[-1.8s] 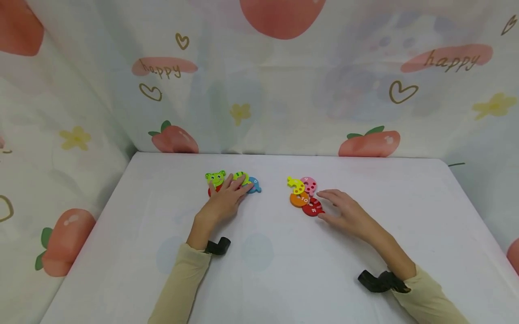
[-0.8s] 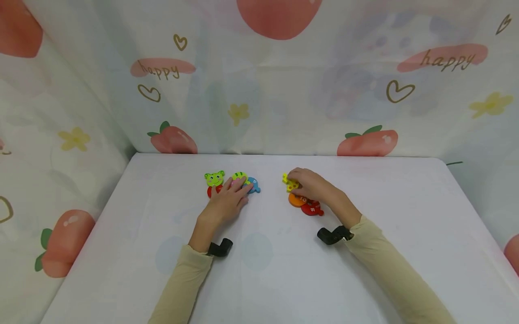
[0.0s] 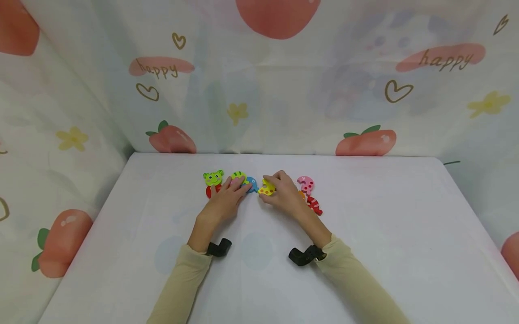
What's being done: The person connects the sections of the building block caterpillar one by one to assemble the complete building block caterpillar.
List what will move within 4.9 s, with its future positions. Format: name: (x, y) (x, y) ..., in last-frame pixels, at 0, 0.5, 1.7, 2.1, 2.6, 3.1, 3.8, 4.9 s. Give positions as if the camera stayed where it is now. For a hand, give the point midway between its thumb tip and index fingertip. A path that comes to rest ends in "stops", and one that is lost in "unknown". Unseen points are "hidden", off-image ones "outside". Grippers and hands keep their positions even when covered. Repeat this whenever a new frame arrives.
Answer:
red caterpillar block: (313, 206) (313, 206) (313, 206) (313, 206) (313, 206) (313, 206) (313, 208) (297, 183)
right hand: (271, 187) (264, 188) (263, 188) (264, 189) (317, 181) (326, 192) (320, 208) (304, 177)

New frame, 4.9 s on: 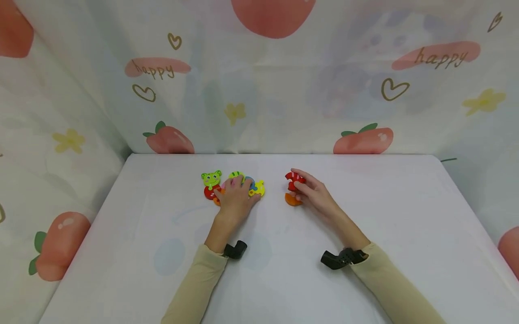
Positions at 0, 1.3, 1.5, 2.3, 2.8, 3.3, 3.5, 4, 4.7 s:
red caterpillar block: (295, 182) (262, 186) stops
pink spotted caterpillar block: (304, 183) (304, 183) (304, 183) (304, 183) (304, 183) (304, 183) (304, 183) (282, 179) (274, 182)
right hand: (302, 176) (272, 183) (272, 184) (274, 185) (322, 194) (318, 187) (311, 186) (287, 181) (278, 183)

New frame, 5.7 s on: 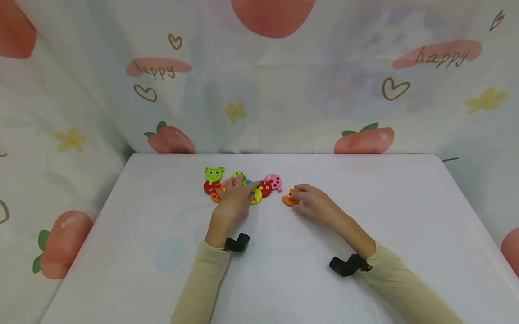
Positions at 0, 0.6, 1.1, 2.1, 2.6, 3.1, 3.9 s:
green-headed caterpillar block assembly: (229, 184) (229, 184) (229, 184) (245, 186) (248, 186) (248, 186) (252, 187)
yellow caterpillar block: (255, 196) (255, 196) (255, 196) (273, 196) (276, 196) (275, 196) (280, 196)
red caterpillar block: (265, 189) (265, 189) (265, 189) (281, 186) (285, 187) (285, 188) (289, 188)
pink spotted caterpillar block: (273, 182) (273, 182) (273, 182) (290, 178) (294, 179) (294, 180) (298, 180)
orange caterpillar tail block: (290, 198) (287, 191) (281, 190) (298, 187) (303, 189) (303, 189) (307, 189)
right hand: (301, 203) (294, 192) (288, 189) (306, 186) (310, 188) (309, 188) (314, 189)

